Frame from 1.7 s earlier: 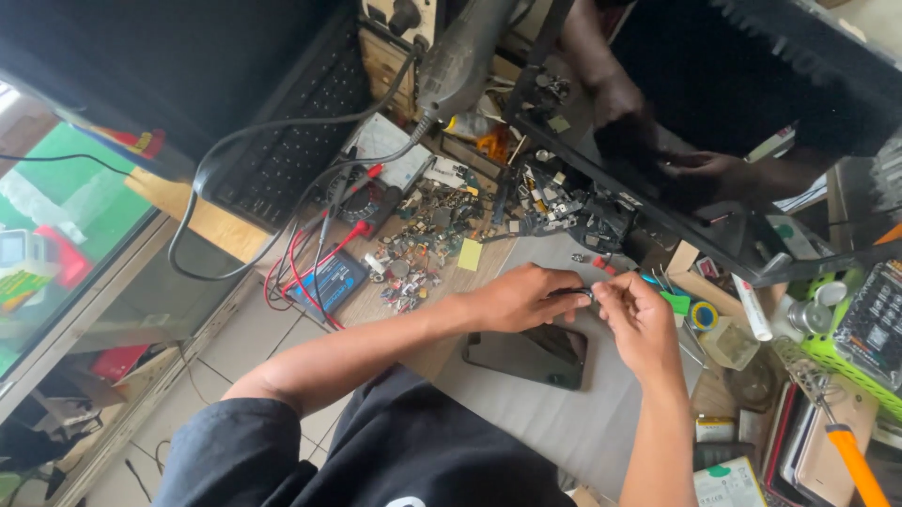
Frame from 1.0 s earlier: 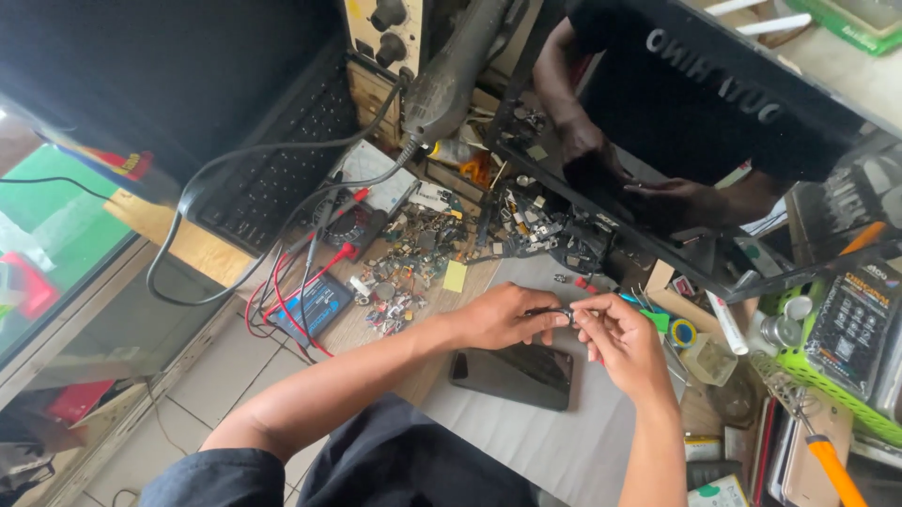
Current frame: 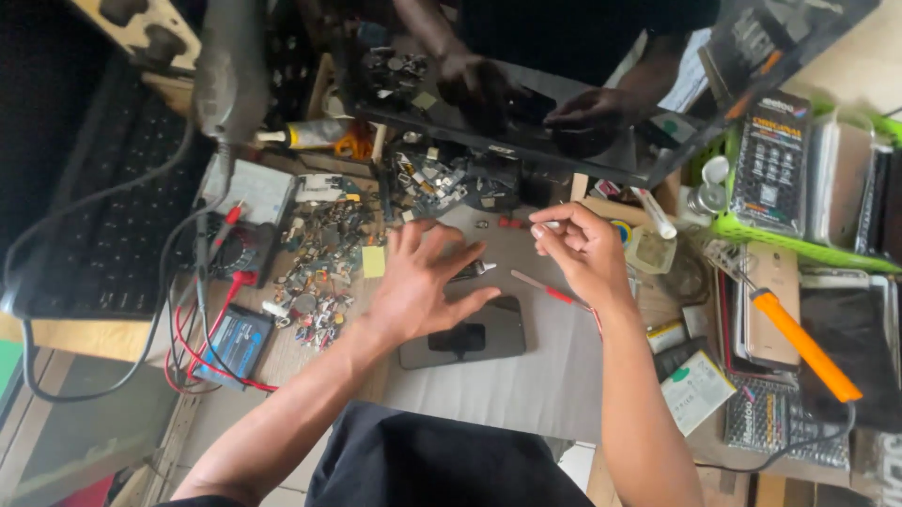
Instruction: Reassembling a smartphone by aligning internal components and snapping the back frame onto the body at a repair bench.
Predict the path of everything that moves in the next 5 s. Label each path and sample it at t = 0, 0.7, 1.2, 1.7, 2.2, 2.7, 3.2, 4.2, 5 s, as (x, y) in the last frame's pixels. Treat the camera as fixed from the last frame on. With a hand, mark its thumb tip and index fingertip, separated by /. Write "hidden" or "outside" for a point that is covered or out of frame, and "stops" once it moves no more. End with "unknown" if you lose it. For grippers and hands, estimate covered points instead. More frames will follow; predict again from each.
black smartphone: (465, 335) (499, 275) (607, 193) (627, 159) (643, 155) (649, 159) (604, 123) (586, 123) (586, 123)
small black glue tube: (469, 270) (447, 269) (431, 269) stops
small white glue cap: (547, 227) (607, 242) (703, 266) (685, 228) hidden hidden hidden hidden hidden
left hand: (494, 293)/(481, 253) (527, 308)/(498, 196) (668, 241)/(660, 71) (676, 229)/(633, 9) (668, 231)/(635, 26) (683, 229)/(631, 27) (639, 174)/(576, 21) (614, 164)/(551, 47) (615, 163)/(552, 44)
right hand: (538, 232)/(535, 215) (573, 229)/(567, 226) (708, 222)/(677, 164) (668, 265)/(682, 205) (653, 266)/(670, 174) (654, 255)/(667, 211) (584, 236)/(618, 245) (598, 209)/(593, 205) (601, 209)/(591, 203)

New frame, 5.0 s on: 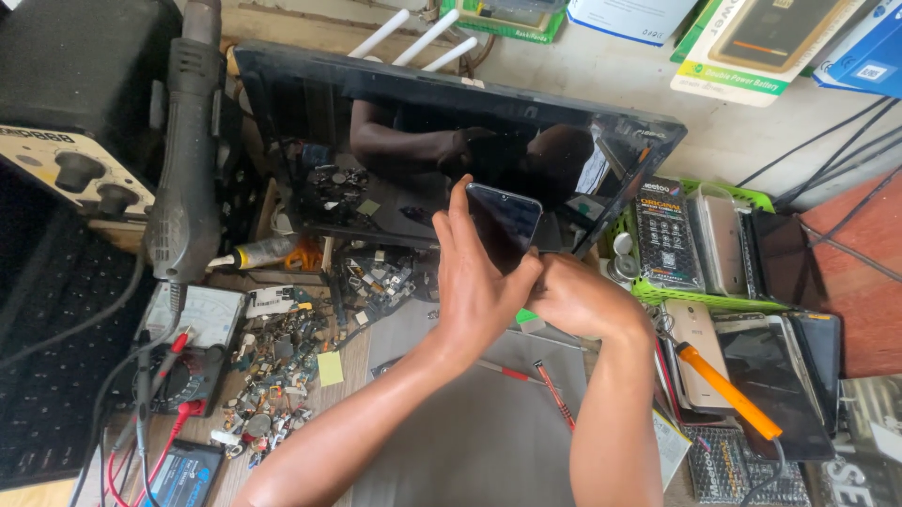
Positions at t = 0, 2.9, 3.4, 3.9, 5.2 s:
left hand: (532, 261)/(463, 174) (517, 269)/(445, 183) (522, 265)/(445, 181) (531, 267)/(454, 182) (537, 277)/(466, 189)

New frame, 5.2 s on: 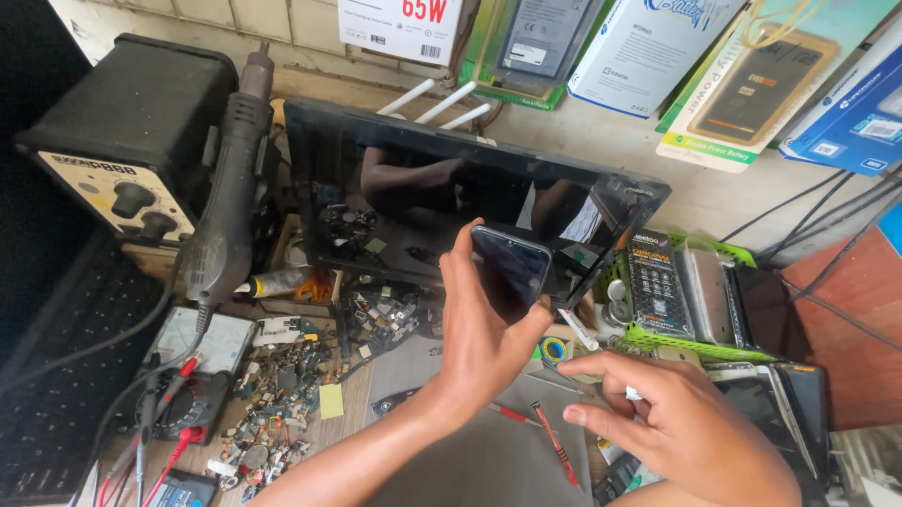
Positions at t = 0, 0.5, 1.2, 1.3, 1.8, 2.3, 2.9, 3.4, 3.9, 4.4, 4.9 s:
black smartphone: (509, 272) (507, 272) (524, 281) (524, 280) (503, 292) (507, 296) (497, 281) (579, 338) (554, 334) (550, 344) (535, 331)
left hand: (541, 304)/(480, 224) (542, 303)/(474, 222) (553, 327)/(488, 223) (556, 322)/(488, 220) (536, 275)/(488, 236) (540, 277)/(490, 237) (543, 285)/(460, 212) (567, 386)/(578, 269) (502, 329)/(517, 312) (495, 346)/(518, 323) (491, 331)/(516, 307)
right hand: (573, 413)/(561, 380) (559, 424)/(549, 389) (559, 408)/(565, 390) (556, 412)/(564, 392) (551, 395)/(588, 393) (552, 394)/(603, 406) (570, 374)/(559, 352) (575, 332)/(642, 374) (605, 368)/(603, 329) (602, 378)/(581, 325) (585, 368)/(568, 316)

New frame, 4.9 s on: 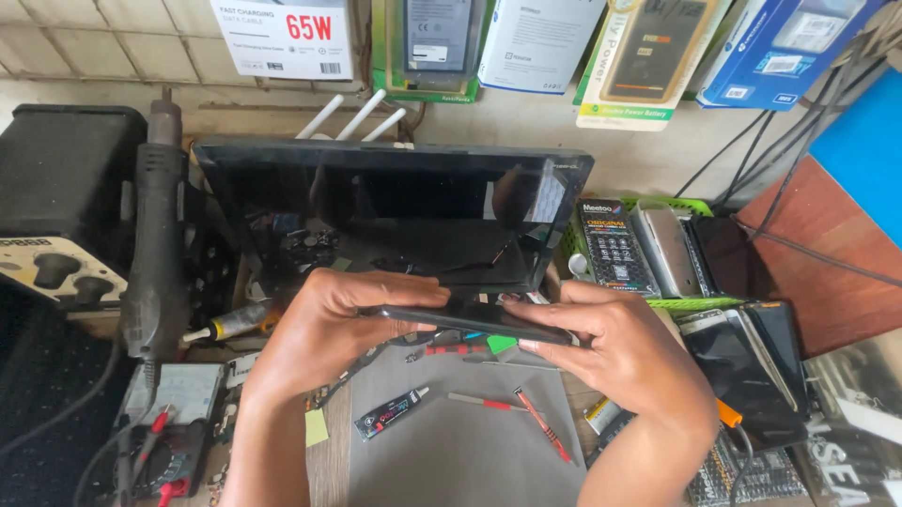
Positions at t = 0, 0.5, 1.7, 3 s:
black smartphone: (472, 318) (474, 322) (451, 350) (418, 320)
black Meetoo package: (615, 248) (615, 248) (615, 248) (635, 202)
left hand: (425, 327)/(443, 299) (424, 330)/(444, 302) (430, 373)/(460, 347) (403, 346)/(428, 315)
right hand: (531, 344)/(507, 298) (530, 356)/(509, 305) (526, 373)/(515, 323) (628, 221)/(631, 206)

